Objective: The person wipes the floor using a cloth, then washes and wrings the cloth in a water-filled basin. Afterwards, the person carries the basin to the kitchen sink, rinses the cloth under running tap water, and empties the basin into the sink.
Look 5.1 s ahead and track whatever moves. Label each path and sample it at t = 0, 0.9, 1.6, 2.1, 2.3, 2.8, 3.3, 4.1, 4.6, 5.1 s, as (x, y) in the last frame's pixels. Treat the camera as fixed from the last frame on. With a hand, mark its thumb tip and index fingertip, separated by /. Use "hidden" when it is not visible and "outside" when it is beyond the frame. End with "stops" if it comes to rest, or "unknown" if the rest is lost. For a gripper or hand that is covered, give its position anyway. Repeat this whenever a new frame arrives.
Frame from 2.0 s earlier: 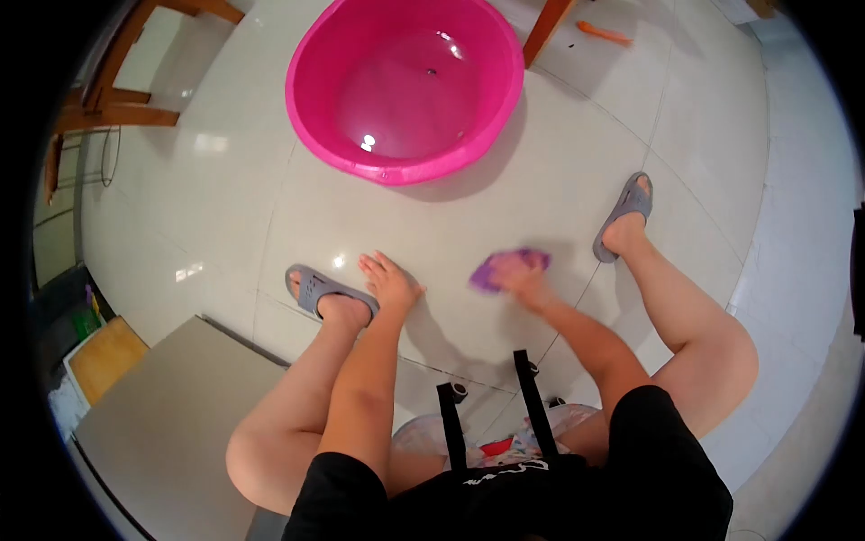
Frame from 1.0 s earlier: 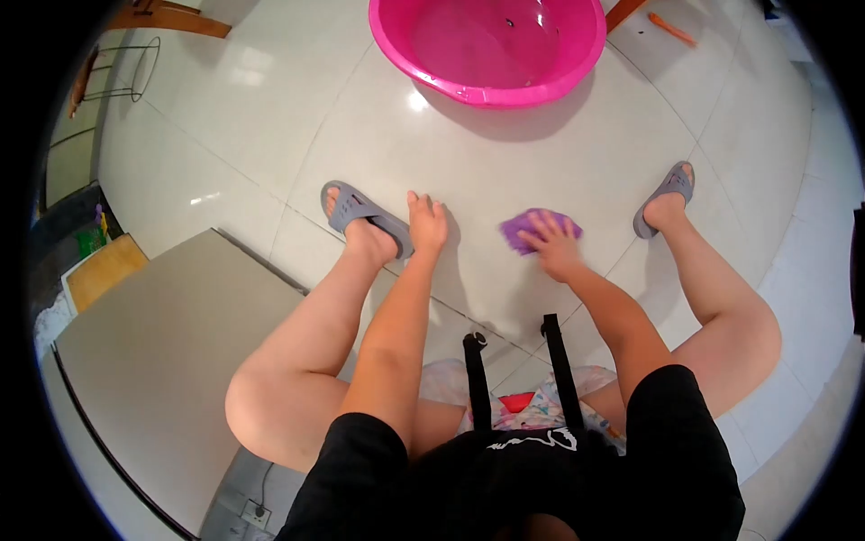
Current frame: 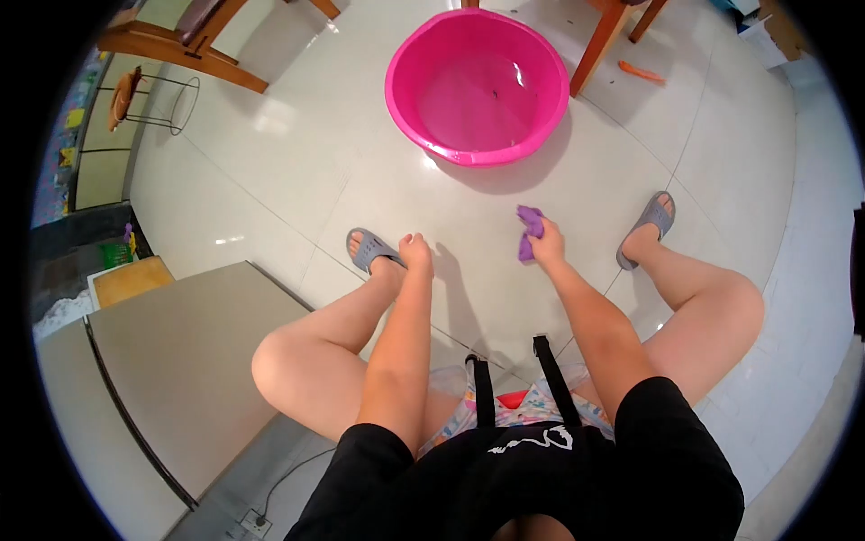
purple cloth: (530, 231) (473, 249) (567, 230) (497, 248) (542, 210) (460, 261) (504, 179) (453, 199) stops
pink plastic basin: (477, 88) (477, 88) (477, 88) (477, 88) (477, 88) (477, 88) (477, 88) (458, 132) (442, 168) (438, 171)
left hand: (418, 232)/(410, 234) (423, 263)/(415, 260) (457, 269)/(456, 268) (459, 263)/(455, 261) (458, 261)/(454, 257) (445, 261)/(446, 263) (401, 190)/(417, 191) (408, 187)/(411, 201) (382, 223)/(383, 243) (370, 212)/(363, 228)
right hand: (528, 234)/(534, 218) (475, 271)/(461, 249) (577, 211)/(585, 214) (500, 257)/(490, 242) (546, 221)/(541, 204) (462, 272)/(459, 253) (507, 171)/(503, 160) (551, 126)/(577, 118) (516, 132)/(539, 120) (513, 147)/(527, 142)

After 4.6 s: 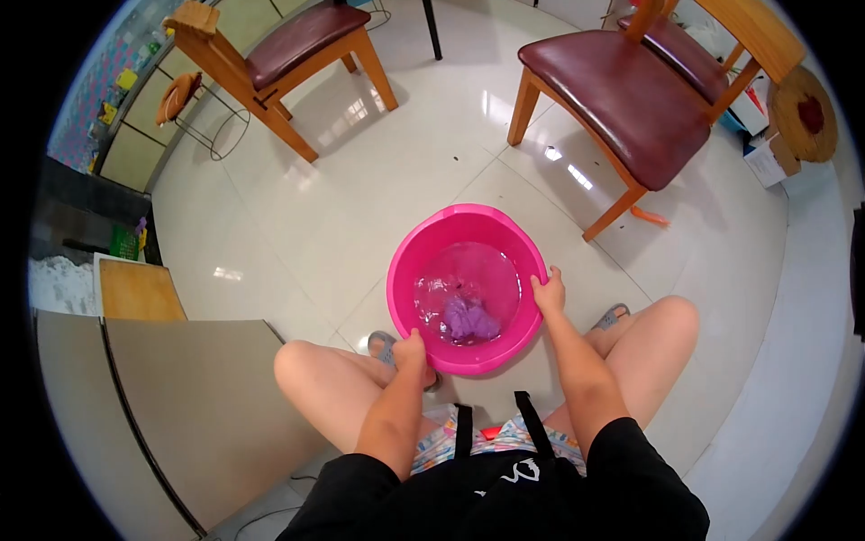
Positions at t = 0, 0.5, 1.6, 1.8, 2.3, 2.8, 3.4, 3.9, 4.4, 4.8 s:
pink plastic basin: (468, 289) (465, 294) (466, 293) (462, 282) (297, 76) (126, 92) (93, 118) stops
left hand: (416, 330)/(411, 344) (406, 318)/(397, 329) (412, 334)/(408, 332) (398, 330)/(396, 327) (103, 227)/(119, 211) unknown
right hand: (534, 277)/(553, 267) (529, 288)/(540, 285) (531, 281)/(540, 280) (544, 272)/(552, 269) outside unknown

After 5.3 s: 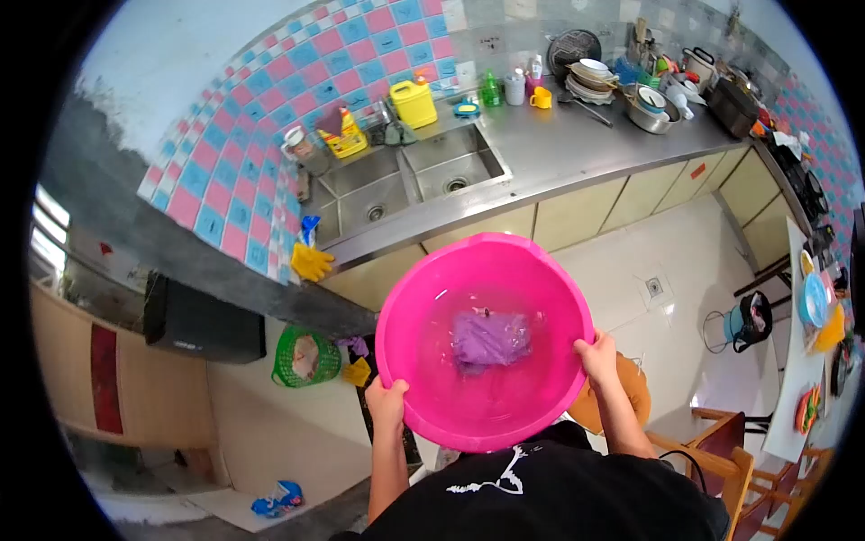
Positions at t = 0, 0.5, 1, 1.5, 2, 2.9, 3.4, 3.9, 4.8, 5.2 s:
purple cloth: (488, 339) (488, 339) (488, 339) (488, 339) (531, 162) (548, 145) (536, 153) (536, 160) (522, 166) (518, 171)
pink plastic basin: (485, 341) (495, 224) (522, 169) (537, 136) stops
left hand: (403, 382)/(401, 371) (418, 227)/(421, 223) (458, 164)/(461, 159) (485, 125)/(484, 124) (503, 107)/(502, 98) (535, 121)/(544, 121) (547, 115)/(549, 122) (529, 136)/(531, 129) (525, 128)/(528, 123) (525, 128)/(523, 122)
right hand: (577, 344)/(574, 338) (571, 250)/(571, 246) (578, 191)/(579, 191) (586, 152)/(598, 156) (543, 154)/(541, 142) (557, 113)/(562, 111) (536, 111)/(539, 117) (537, 135)/(541, 136) (527, 133)/(531, 137) (546, 128)/(552, 133)

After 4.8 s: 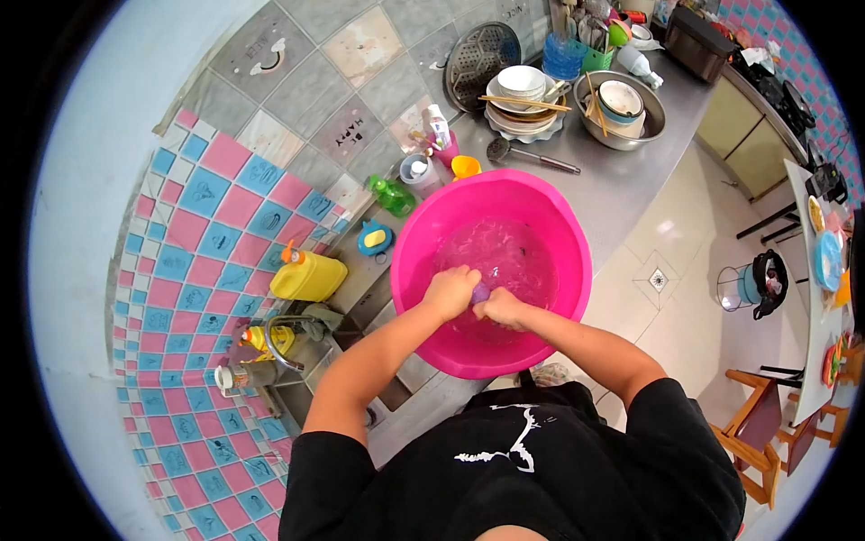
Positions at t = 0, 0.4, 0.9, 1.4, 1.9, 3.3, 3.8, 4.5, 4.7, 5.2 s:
purple cloth: (480, 293) (482, 294) (442, 316) (389, 366) (389, 395) (413, 398) (393, 379) (352, 376) stops
pink plastic basin: (491, 272) (491, 272) (491, 273) (470, 308) (434, 322) (367, 309) (374, 313) (390, 325) (384, 330) (383, 331)
left hand: (469, 291)/(471, 282) (472, 303)/(465, 293) (447, 335)/(424, 328) (403, 378)/(397, 367) (402, 407)/(399, 396) (425, 382)/(436, 370) (409, 385)/(418, 370) (368, 383)/(355, 379) (360, 382)/(342, 378) (306, 339)/(299, 333)
right hand: (477, 312)/(485, 314) (505, 308)/(514, 290) (574, 284)/(597, 262) (550, 347)/(565, 318) (491, 346)/(505, 315) (304, 388)/(279, 367) (327, 392)/(311, 376) (434, 362)/(445, 351) (359, 397)/(368, 375) (352, 377)/(362, 372)

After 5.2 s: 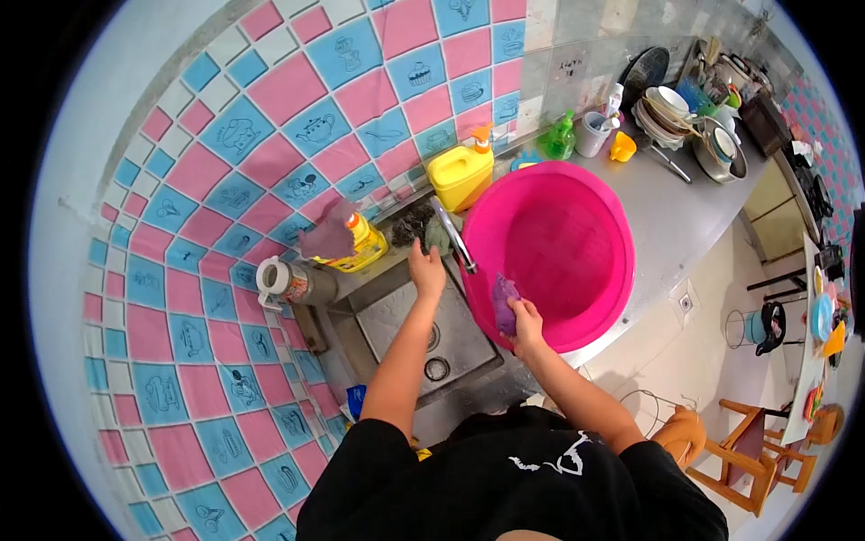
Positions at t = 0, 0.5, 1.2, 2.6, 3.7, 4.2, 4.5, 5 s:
purple cloth: (506, 303) (485, 295) (515, 305) (486, 297) (523, 290) (522, 308) (508, 290) (502, 305)
left hand: (437, 247)/(421, 239) (424, 213)/(423, 219) (481, 266)/(475, 266) (424, 221)/(421, 218) (479, 293)/(475, 289) (463, 294)/(457, 282) (506, 308)/(485, 290) (494, 297)/(510, 291)
right hand: (511, 300)/(513, 298) (485, 296)/(494, 289) (525, 295)/(526, 293) (493, 319)/(493, 301) (533, 313)/(531, 296) (525, 322)/(525, 307) (510, 306)/(515, 292) (505, 291)/(515, 291)

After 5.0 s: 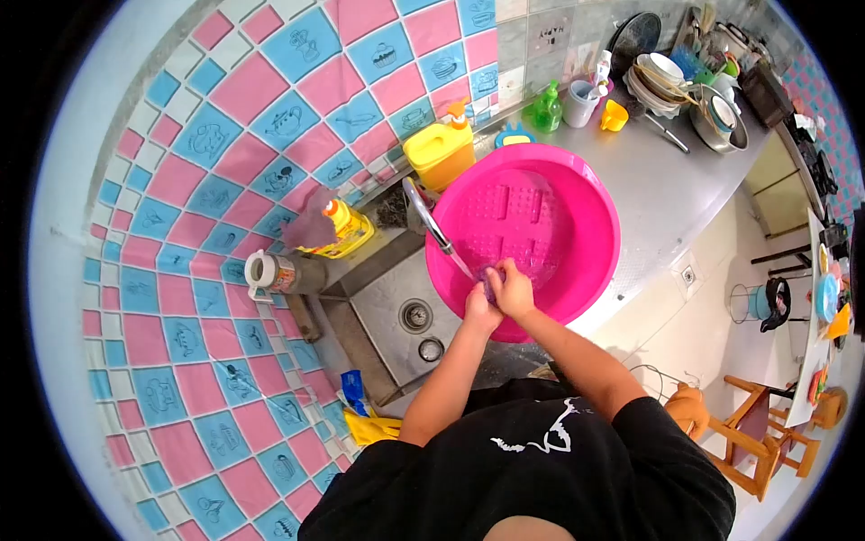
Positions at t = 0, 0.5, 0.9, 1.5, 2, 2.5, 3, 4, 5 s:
purple cloth: (489, 284) (488, 278) (499, 290) (486, 279) (508, 282) (498, 293) (497, 271) (485, 286) (505, 275)
left hand: (482, 276)/(497, 269) (473, 267)/(490, 267) (479, 282)/(498, 277) (478, 281)/(492, 272) (468, 274)/(488, 270) (480, 275)/(492, 274) (473, 278)/(479, 279) stops
right hand: (490, 270)/(501, 269) (491, 287)/(489, 285) (499, 270)/(506, 271) (490, 270)/(490, 260) (522, 251)/(525, 253) (494, 261)/(502, 263) (530, 245)/(527, 260) (492, 268)/(487, 268) (527, 256)/(528, 261)

